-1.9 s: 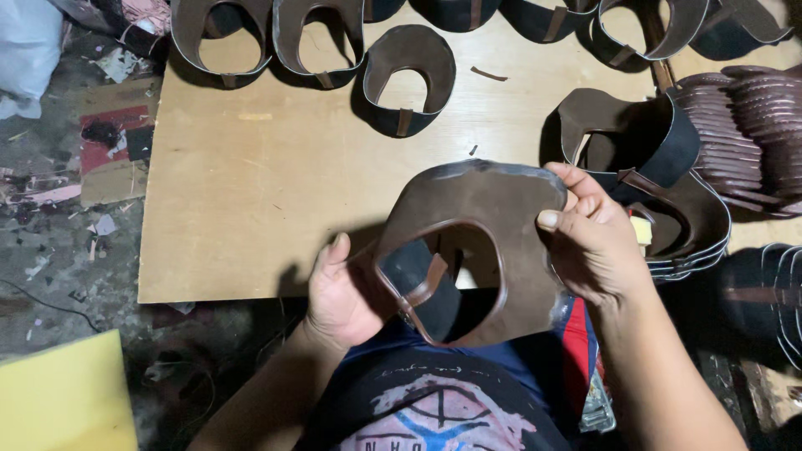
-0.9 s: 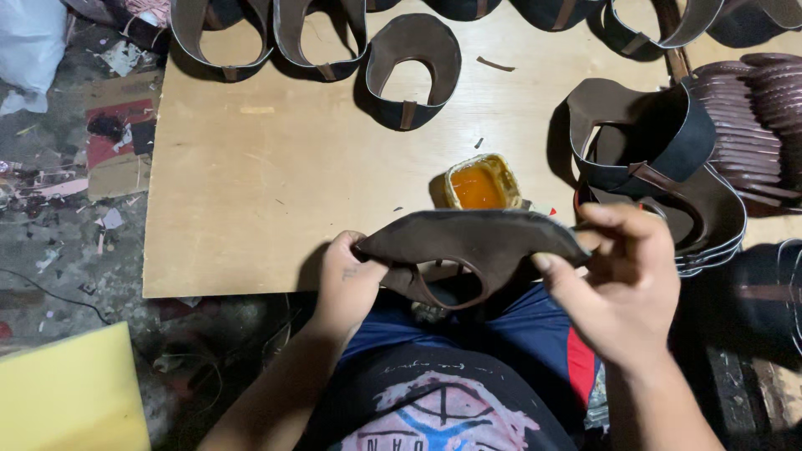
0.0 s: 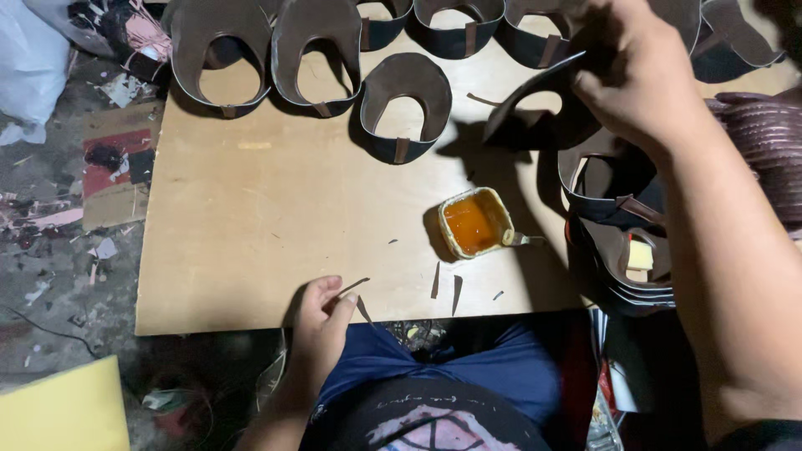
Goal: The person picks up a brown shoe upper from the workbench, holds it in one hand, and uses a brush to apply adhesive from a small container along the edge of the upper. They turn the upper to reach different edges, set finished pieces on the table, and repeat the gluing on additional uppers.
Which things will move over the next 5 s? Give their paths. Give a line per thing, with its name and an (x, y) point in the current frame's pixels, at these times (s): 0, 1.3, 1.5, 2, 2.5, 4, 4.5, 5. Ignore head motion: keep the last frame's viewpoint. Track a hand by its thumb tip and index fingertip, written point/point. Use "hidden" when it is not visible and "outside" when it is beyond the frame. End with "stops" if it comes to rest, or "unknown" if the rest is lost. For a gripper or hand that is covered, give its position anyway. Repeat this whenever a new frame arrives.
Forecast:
brown shoe upper: (551, 106) (497, 107) (493, 111) (497, 107) stops
brown shoe upper: (608, 182) (608, 182) (608, 182) (608, 182) (626, 163) (281, 238) (295, 189) (295, 189)
brown shoe upper: hidden hidden hidden hidden hidden (658, 180) (616, 166) (301, 249)
left hand: (351, 298)/(340, 281) (349, 304)/(337, 287) (347, 304)/(336, 289) (354, 294)/(347, 270) (372, 310)/(366, 267) (289, 297)/(302, 261) (216, 298)/(191, 289) (336, 295)/(323, 274)
right hand: (578, 71)/(584, 21) (500, 172)/(497, 152) (505, 151)/(498, 141) (508, 159)/(509, 129) (615, 228)/(620, 192) (612, 246)/(605, 210) (594, 283)/(598, 255) (471, 341)/(462, 304)

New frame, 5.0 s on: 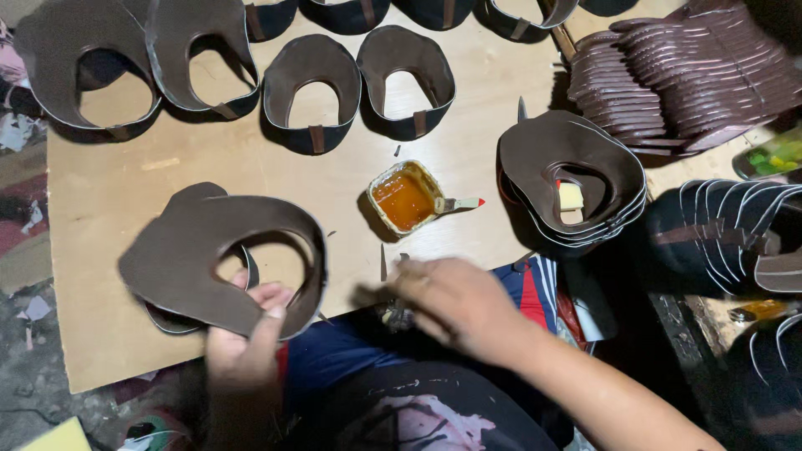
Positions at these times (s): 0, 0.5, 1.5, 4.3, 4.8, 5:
brown shoe upper: (226, 263) (157, 270) hidden hidden hidden hidden
stack of brown shoe uppers: (573, 179) (570, 173) (130, 289) hidden hidden hidden
tied bundle of glossy brown pieces: (683, 78) (683, 78) (683, 78) outside outside outside
left hand: (273, 302)/(258, 284) (150, 298)/(147, 281) (156, 297)/(124, 278) unknown
right hand: (415, 314)/(396, 280) (556, 243)/(566, 225) (475, 199)/(473, 163) outside (599, 420)/(613, 443) (610, 411)/(620, 432)

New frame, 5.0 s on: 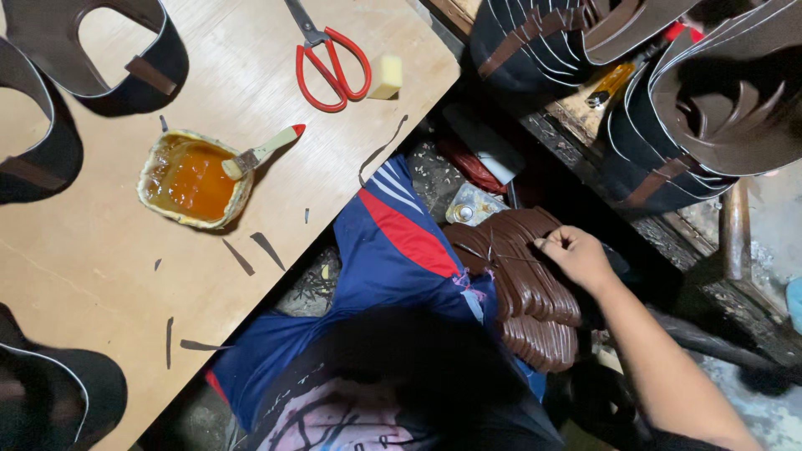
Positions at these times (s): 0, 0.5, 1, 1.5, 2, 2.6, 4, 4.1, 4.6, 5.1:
brown shoe upper: hidden hidden (47, 292) (40, 286) (142, 442) (157, 402) (130, 412) (120, 417) (143, 381) (162, 353)
tied bundle of glossy brown pieces: (520, 286) (436, 300) (436, 300) (436, 300) (436, 300) (436, 300) (436, 300) (436, 300) hidden hidden
red-handled scissors: (320, 45) (320, 45) (320, 45) (320, 45) (320, 45) (309, 36) outside outside outside outside
glue brush with red tip: (264, 150) (264, 150) (264, 150) (264, 150) (264, 150) (264, 150) (264, 150) (264, 150) (275, 127) (230, 131)
right hand: (531, 237)/(547, 248) (425, 214)/(426, 213) (204, 288)/(173, 257) (143, 240)/(139, 220) (198, 337)/(193, 326) (331, 75)/(340, 43) outside outside (285, 117)/(283, 138) (253, 125)/(244, 122)

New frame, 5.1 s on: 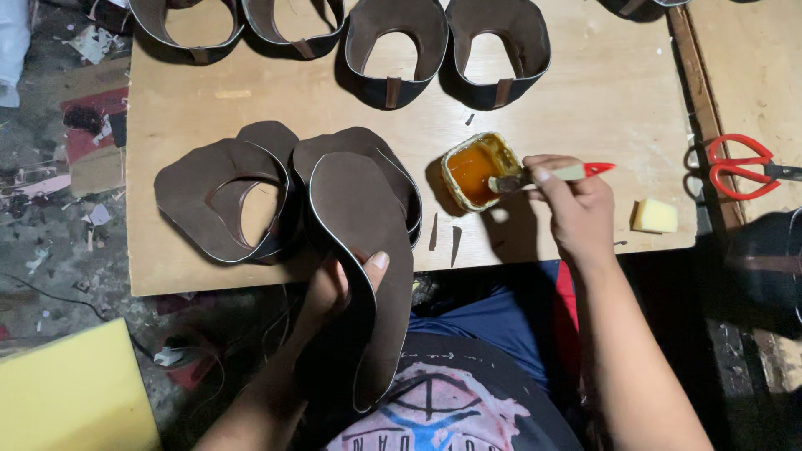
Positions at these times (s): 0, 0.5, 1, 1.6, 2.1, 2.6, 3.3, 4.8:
brown shoe upper: (361, 263) (364, 271) (453, 244) (424, 212) (405, 224) (414, 234) (419, 227) (406, 242)
glue brush with red tip: (551, 175) (539, 175) (548, 179) (552, 215) (570, 205) (565, 236) (583, 255) (577, 230)
left hand: (383, 260)/(382, 272) (382, 259)/(383, 249) (445, 258)/(439, 211) (406, 178)/(419, 192) (430, 215)/(414, 243) (436, 225)/(432, 249) (435, 219)/(412, 244) (440, 252)/(447, 223)
right hand: (542, 176)/(538, 170) (520, 186)/(529, 173) (494, 225)/(542, 163) (507, 247)/(550, 197) (575, 195)/(550, 190) (517, 239)/(525, 222) (524, 245)/(537, 229) (574, 233)/(550, 216)

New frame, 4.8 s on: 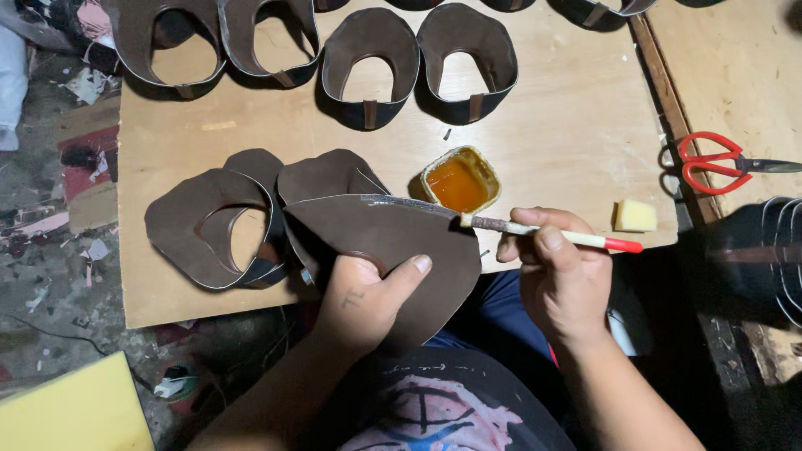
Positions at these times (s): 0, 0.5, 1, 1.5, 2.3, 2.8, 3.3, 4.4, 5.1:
brown shoe upper: (388, 257) (386, 259) (375, 254) (395, 268) (375, 254) (366, 248) (377, 252) (379, 255) (360, 239)
glue brush with red tip: (549, 233) (560, 252) (548, 268) (539, 256) (543, 255) (542, 255) (536, 241) (546, 239) (504, 176)
left hand: (422, 264)/(428, 235) (419, 269)/(430, 251) (403, 256)/(411, 233) (424, 282)/(436, 254) (410, 267)/(423, 243) (405, 251)/(418, 232) (429, 264)/(447, 271) (424, 286)/(444, 271) (406, 287)/(415, 270)
right hand: (551, 236)/(527, 221) (531, 247)/(520, 238) (521, 268)/(510, 254) (511, 253)/(501, 239) (523, 257)/(515, 239) (514, 255)/(515, 218) (535, 244)/(517, 212) (526, 242)/(517, 221) (491, 185)/(491, 172)

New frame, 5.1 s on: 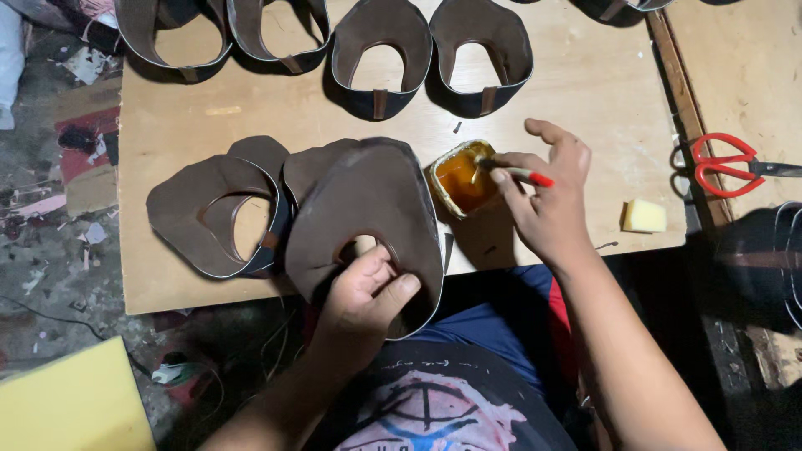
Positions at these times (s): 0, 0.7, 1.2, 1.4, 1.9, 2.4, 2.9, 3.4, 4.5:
brown shoe upper: (366, 232) (365, 217) (372, 219) (369, 219) (368, 215) (366, 210) (360, 205) (345, 207) (388, 259)
glue brush with red tip: (514, 172) (540, 247) (543, 241) (551, 252) (538, 252) (528, 268) (510, 301) (494, 268) (496, 242)
left hand: (412, 282)/(421, 264) (421, 257)/(433, 224) (426, 266)/(436, 232) (421, 265)/(432, 233) (424, 265)/(435, 238) (421, 255)/(430, 220) (418, 239)/(424, 213) (414, 229)/(408, 205) (442, 275)/(435, 261)
right hand: (500, 181)/(501, 167) (501, 243)/(501, 231) (504, 243)/(502, 231) (507, 249)/(507, 237) (496, 251)/(496, 241) (490, 265)/(491, 252) (473, 293)/(475, 280) (467, 262)/(483, 236) (450, 279)/(492, 208)

